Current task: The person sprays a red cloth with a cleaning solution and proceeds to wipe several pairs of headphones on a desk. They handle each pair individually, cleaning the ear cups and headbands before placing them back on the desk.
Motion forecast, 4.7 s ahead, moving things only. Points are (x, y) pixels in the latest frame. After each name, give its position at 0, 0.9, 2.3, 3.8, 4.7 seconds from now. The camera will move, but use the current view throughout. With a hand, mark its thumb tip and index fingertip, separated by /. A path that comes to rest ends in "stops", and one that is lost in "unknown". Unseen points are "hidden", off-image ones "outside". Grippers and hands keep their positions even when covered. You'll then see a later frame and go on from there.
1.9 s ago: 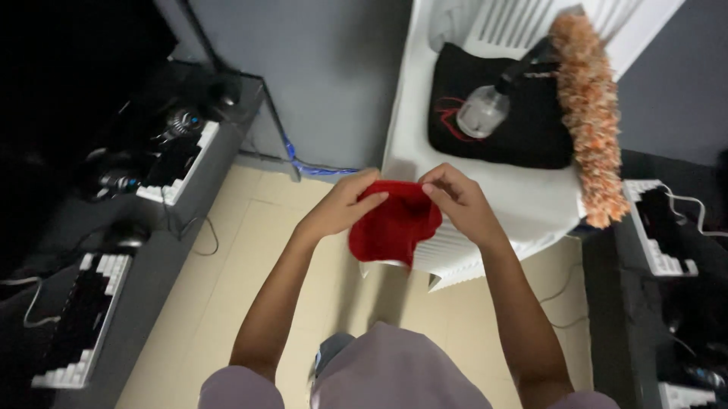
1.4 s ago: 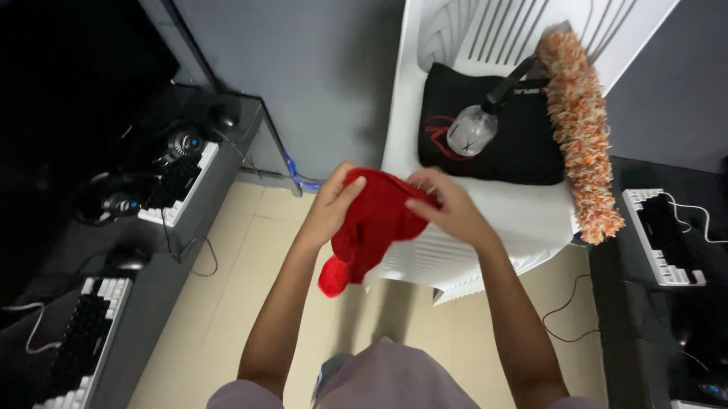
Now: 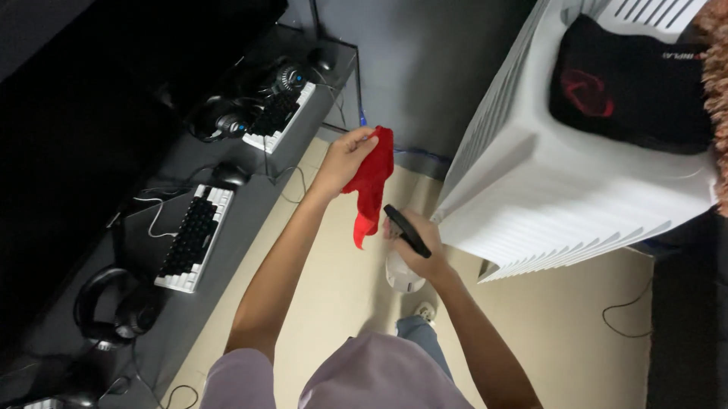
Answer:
red cloth: (371, 182) (369, 188) (375, 156) (358, 159) (360, 137)
left hand: (375, 138)/(382, 137) (376, 150)/(368, 150) (384, 103)/(399, 106) (327, 123)/(362, 124) (367, 131)/(365, 107)
right hand: (399, 238)/(386, 224) (412, 235)/(404, 225) (403, 243)/(399, 232) (406, 247)/(399, 239) (407, 250)/(401, 239)

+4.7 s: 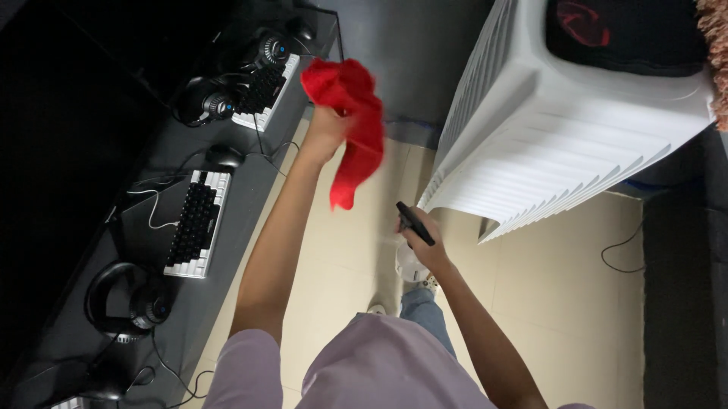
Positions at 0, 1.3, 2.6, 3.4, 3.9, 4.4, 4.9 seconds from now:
red cloth: (353, 119) (367, 108) (447, 141) (430, 146) (340, 226) (315, 343) (323, 404)
clear spray bottle with black trigger: (413, 250) (413, 240) (529, 59) (566, 29) hidden hidden hidden
left hand: (360, 112)/(356, 87) (337, 56)/(365, 56) (465, 80)/(473, 79) (418, 121)/(424, 116) (297, 245)/(288, 237) (270, 406)/(255, 404) outside
right hand: (406, 233)/(400, 223) (408, 219)/(403, 209) (521, 23)/(562, 0) (445, 151)/(459, 105) (372, 172)/(368, 190) (316, 301)/(300, 304) (311, 365)/(299, 380)

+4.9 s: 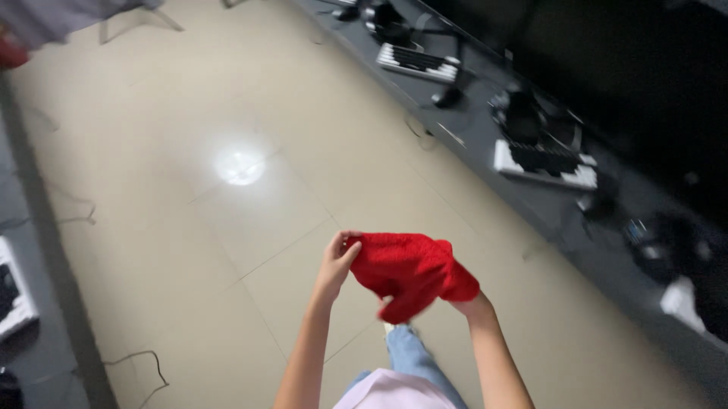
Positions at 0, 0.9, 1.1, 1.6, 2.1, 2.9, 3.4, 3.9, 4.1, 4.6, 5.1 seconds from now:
red cloth: (407, 270) (340, 269) (304, 251) (270, 233) (248, 145) outside outside outside outside outside outside
left hand: (359, 243)/(360, 235) (316, 242)/(327, 235) (284, 224)/(299, 221) (249, 203)/(261, 197) (218, 128)/(234, 130) outside outside outside outside outside (283, 2)/outside
right hand: (438, 272)/(429, 257) (339, 252)/(331, 220) (315, 246)/(302, 226) (294, 198)/(288, 199) (245, 139)/(241, 126) (239, 4)/(240, 7) outside outside outside outside outside

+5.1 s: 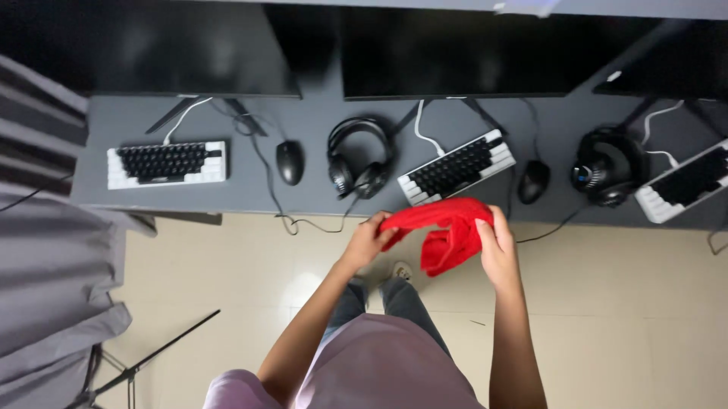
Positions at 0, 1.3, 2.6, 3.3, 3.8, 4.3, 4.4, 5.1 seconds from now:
red cloth: (446, 231) (452, 201) (436, 202) (470, 218) (458, 220) (402, 206) (400, 199) (415, 208)
black headphones with microphone: (361, 158) (361, 158) (361, 158) (361, 158) (361, 150) (363, 174) (363, 172) (400, 187)
left hand: (393, 232)/(391, 218) (429, 167)/(443, 184) (408, 195)/(413, 178) (391, 192)/(393, 161) (376, 191)/(363, 173) (366, 174)/(401, 171) (371, 178)/(398, 172) (424, 224)/(422, 197)
right hand: (479, 221)/(475, 211) (461, 212)/(464, 185) (481, 194)/(473, 181) (495, 195)/(477, 190) (457, 237)/(451, 215) (391, 229)/(387, 188) (392, 207)/(388, 173) (424, 155)/(413, 143)

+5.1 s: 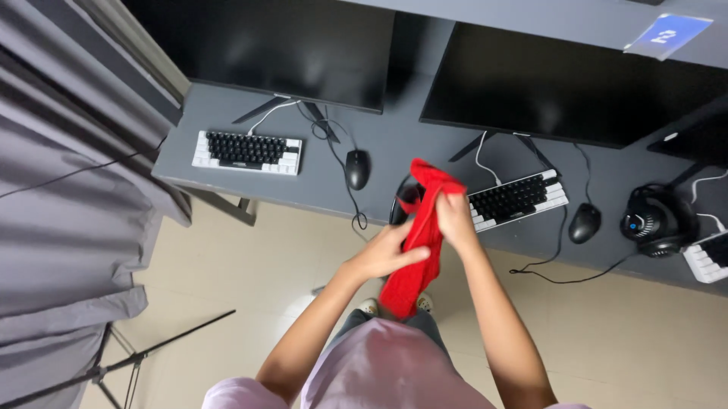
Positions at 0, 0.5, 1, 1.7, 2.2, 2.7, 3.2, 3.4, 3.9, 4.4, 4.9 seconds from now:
red cloth: (421, 233) (418, 211) (443, 227) (460, 216) (436, 225) (417, 234) (400, 252) (396, 255) (456, 245) (430, 225) (401, 245)
black headphones with microphone: (404, 210) (392, 249) (412, 219) (416, 189) (413, 180) (418, 195) (424, 190) (415, 191) (423, 201) (426, 177) (447, 204)
left hand: (425, 249)/(428, 224) (410, 242)/(418, 231) (389, 241)/(406, 220) (433, 229)/(432, 208) (411, 210)/(421, 200) (410, 205)/(403, 189) (409, 205)/(401, 194) (390, 192)/(394, 195) (384, 201)/(415, 208) (388, 194)/(388, 181) (402, 212)/(399, 186)
right hand: (437, 183)/(429, 171) (425, 204)/(416, 189) (448, 203)/(417, 204) (458, 205)/(456, 193) (438, 215)/(443, 195) (418, 220)/(417, 211) (403, 240)/(397, 221) (401, 242)/(408, 220) (479, 218)/(460, 205) (415, 223)/(419, 201) (408, 212)/(401, 203)

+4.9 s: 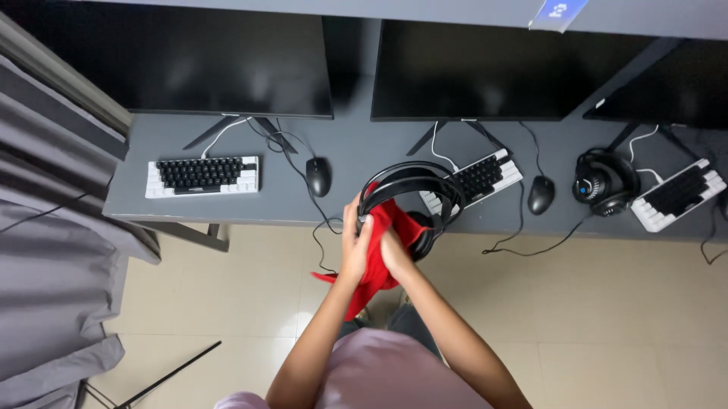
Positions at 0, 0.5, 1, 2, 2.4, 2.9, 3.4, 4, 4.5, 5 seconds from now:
red cloth: (378, 250) (417, 231) (399, 226) (393, 209) (390, 204) (402, 190) (444, 213) (490, 215) (532, 249) (563, 273)
black headphones with microphone: (409, 207) (381, 197) (374, 203) (341, 172) (333, 154) (342, 88) (390, 132) (434, 149) stops
left hand: (372, 218)/(364, 193) (366, 208)/(355, 198) (380, 228)/(371, 211) (370, 234)/(361, 215) (360, 227)/(352, 213) (379, 207)/(366, 165) (416, 189)/(406, 158) (442, 186)/(441, 158) (546, 212)/(550, 208) (575, 201)/(592, 197)
right hand: (379, 217)/(371, 208) (444, 222)/(440, 203) (384, 231)/(383, 217) (402, 189)/(390, 188) (397, 193)/(389, 193) (411, 180)/(405, 175) (478, 206)/(462, 190) (511, 214)/(498, 197) (541, 255)/(528, 237) (590, 274)/(571, 255)

